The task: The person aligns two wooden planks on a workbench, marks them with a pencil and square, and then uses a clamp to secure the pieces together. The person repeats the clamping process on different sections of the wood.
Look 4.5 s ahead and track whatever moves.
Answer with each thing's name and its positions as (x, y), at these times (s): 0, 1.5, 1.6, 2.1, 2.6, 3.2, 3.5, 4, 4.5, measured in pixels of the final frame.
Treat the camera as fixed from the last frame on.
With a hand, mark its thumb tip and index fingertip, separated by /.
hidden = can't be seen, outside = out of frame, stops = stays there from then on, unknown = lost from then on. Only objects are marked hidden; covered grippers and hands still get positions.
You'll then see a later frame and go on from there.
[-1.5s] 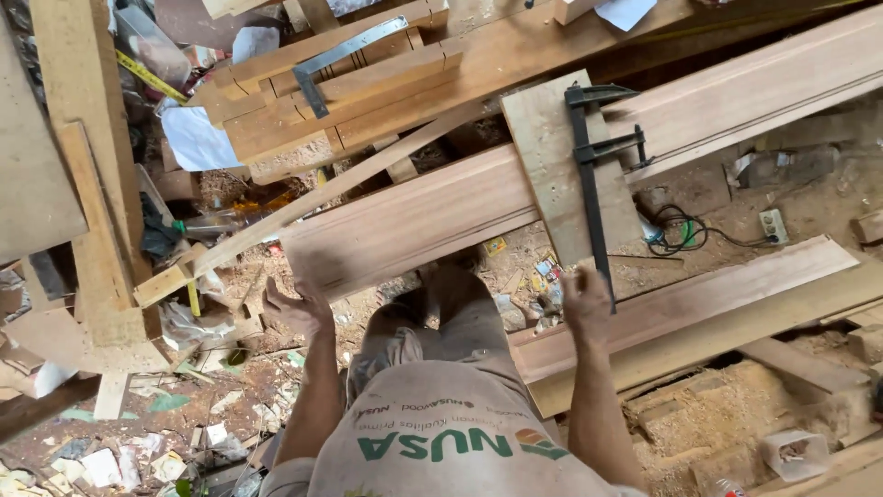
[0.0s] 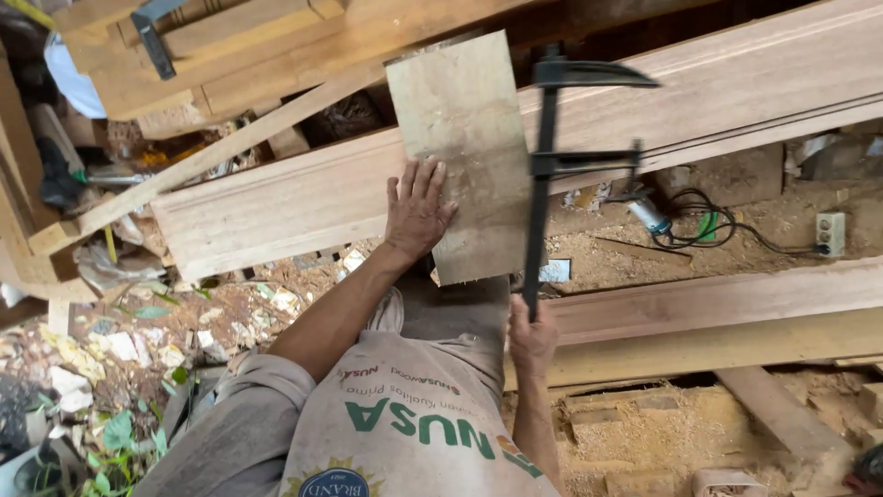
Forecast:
long black bar clamp: (541, 179) (333, 210) (339, 205) (330, 83) (328, 67) (328, 32) (347, 22) (376, 18) (358, 18)
left hand: (454, 205)/(442, 165) (306, 158)/(252, 154) (286, 149)/(256, 148) (304, 82)/(282, 96) (334, 92)/(313, 91) (352, 80)/(344, 80) (369, 79)/(363, 73) (398, 86)/(388, 81) (388, 85)/(379, 101)
right hand: (513, 295)/(513, 317) (434, 293)/(466, 298) (415, 273)/(432, 281) (261, 133)/(248, 113) (163, 96)/(207, 80) (98, 50)/(170, 43) (109, 23)/(181, 27) (145, 8)/(207, 17) (133, 14)/(200, 12)

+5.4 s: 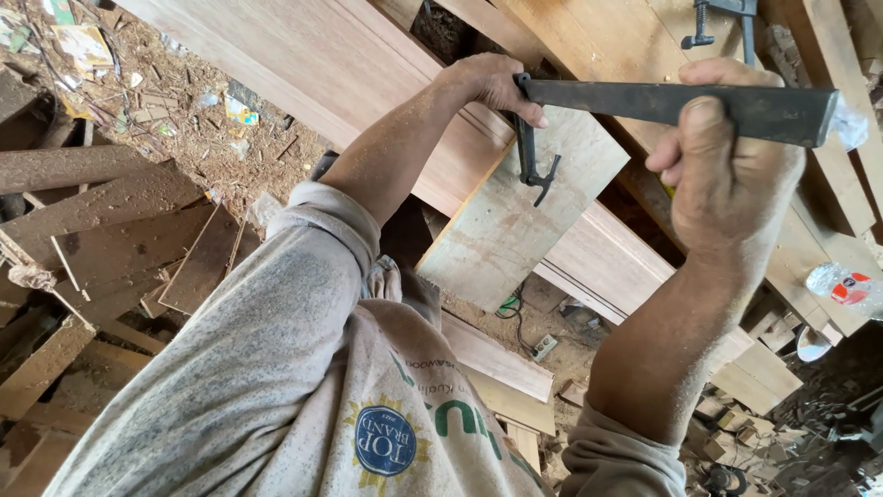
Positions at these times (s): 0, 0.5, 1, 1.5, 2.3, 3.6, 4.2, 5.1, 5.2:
long black bar clamp: (635, 99) (641, 88) (632, 85) (627, 87) (638, 86) (599, 88) stops
shorter black bar clamp: (745, 17) (745, 17) (745, 17) (745, 17) (745, 17) hidden hidden (737, 115) (735, 95)
rectangular plywood board: (521, 210) (521, 210) (521, 210) (521, 210) (521, 210) (502, 176) (499, 180) (522, 199) (522, 199)
left hand: (546, 123)/(518, 96) (547, 123)/(515, 103) (540, 123)/(514, 103) (540, 123)/(513, 104) (538, 124)/(515, 119) (364, 184)/(366, 198) (445, 210)/(424, 215) (486, 187)/(464, 161) (487, 187)/(463, 158)
right hand: (708, 103)/(684, 78) (560, 192)/(550, 164) (531, 176)/(556, 157) (556, 182)/(547, 160) (519, 171)/(543, 162) (509, 274)/(503, 261) (506, 275)/(493, 268) (740, 117)/(763, 103) (744, 108)/(754, 104)

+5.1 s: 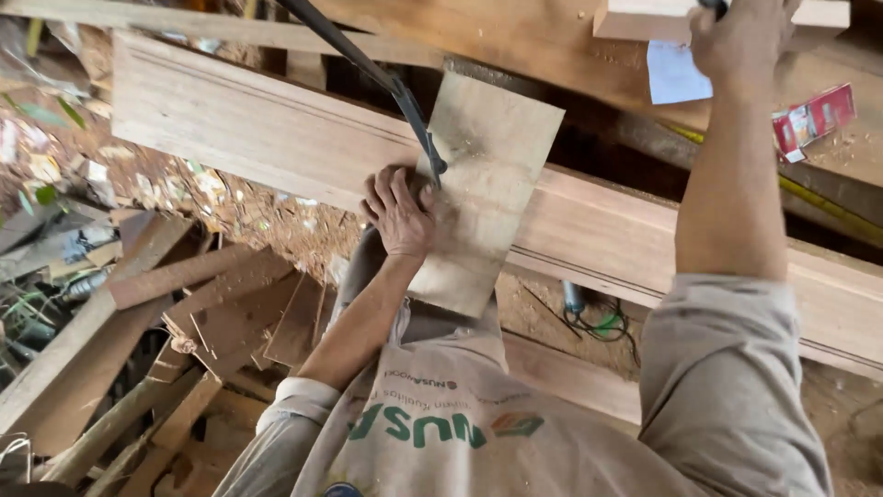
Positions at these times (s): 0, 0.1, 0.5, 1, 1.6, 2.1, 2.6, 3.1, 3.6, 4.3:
shorter black bar clamp: (715, 6) outside outside outside outside (519, 180) (364, 207) (366, 190) (381, 181) (375, 195)
left hand: (425, 188)/(400, 170) (426, 187)/(402, 168) (429, 186)/(411, 169) (437, 184)/(415, 161) (333, 239)/(324, 232) (489, 309)/(372, 314) (341, 259)/(309, 264) (358, 234)/(338, 232) (382, 200)/(367, 201) (380, 220)/(372, 217)
right hand: (711, 6)/outside outside outside/(727, 5) outside/(685, 18) (735, 206)/(734, 211) (600, 363)/(616, 353) (328, 340)/(323, 318) (305, 289)/(305, 279) (304, 288)/(308, 283) (306, 285)/(313, 275)

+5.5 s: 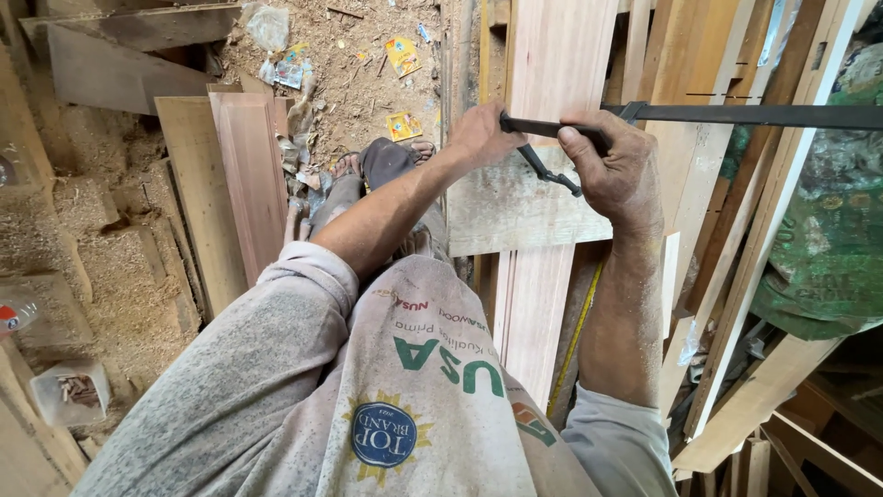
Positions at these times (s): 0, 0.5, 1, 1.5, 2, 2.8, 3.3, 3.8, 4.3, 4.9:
long black bar clamp: (731, 115) (731, 115) (731, 115) (731, 115) (731, 115) (731, 115) (731, 115) (731, 115) (731, 115) (758, 114)
shorter black bar clamp: (535, 127) (531, 125) (528, 130) (536, 131) (533, 127) (531, 123) (527, 128) (527, 129) (516, 143) (528, 114)
left hand: (523, 141)/(507, 136) (515, 135)/(489, 113) (509, 145)/(488, 135) (512, 144)/(494, 131) (507, 147)/(493, 130) (505, 146)/(493, 126) (505, 148)/(490, 126) (509, 146)/(492, 128) (502, 148)/(492, 130) (639, 92)/(655, 63)
right hand: (565, 125)/(562, 120) (572, 126)/(567, 122) (561, 153)/(585, 155) (563, 160)/(573, 172) (573, 175)/(577, 152) (572, 153)/(590, 147) (554, 169)/(563, 160) (556, 157)/(561, 169) (559, 174)/(559, 182) (653, 130)/(648, 129)

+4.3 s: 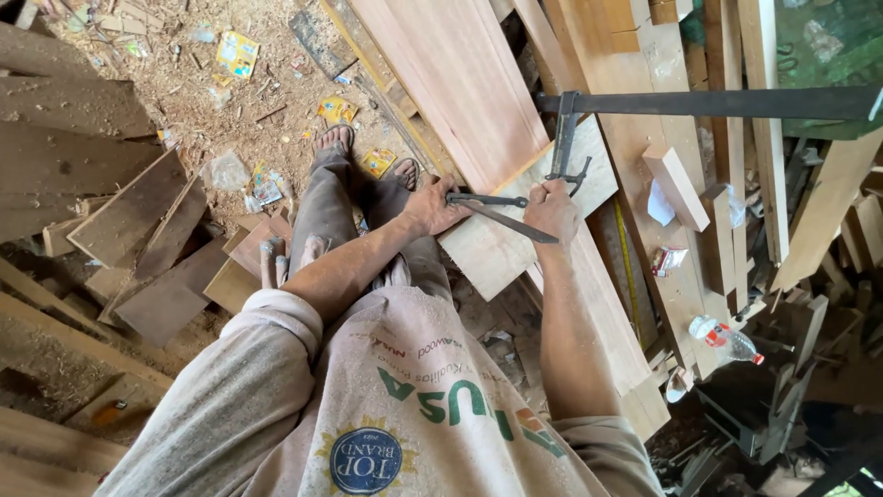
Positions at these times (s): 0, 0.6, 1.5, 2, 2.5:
long black bar clamp: (676, 104) (679, 101) (619, 91) (650, 69) (650, 69)
shorter black bar clamp: (488, 213) (485, 206) (485, 206) (494, 203) (471, 199)
left hand: (479, 213)/(461, 194) (564, 125)/(564, 88) (601, 109)/(591, 84) (446, 207)/(471, 179) (444, 192)/(445, 180)
right hand: (536, 195)/(540, 197) (595, 144)/(590, 137) (598, 150)/(597, 148) (536, 180)/(530, 169) (542, 170)/(528, 177)

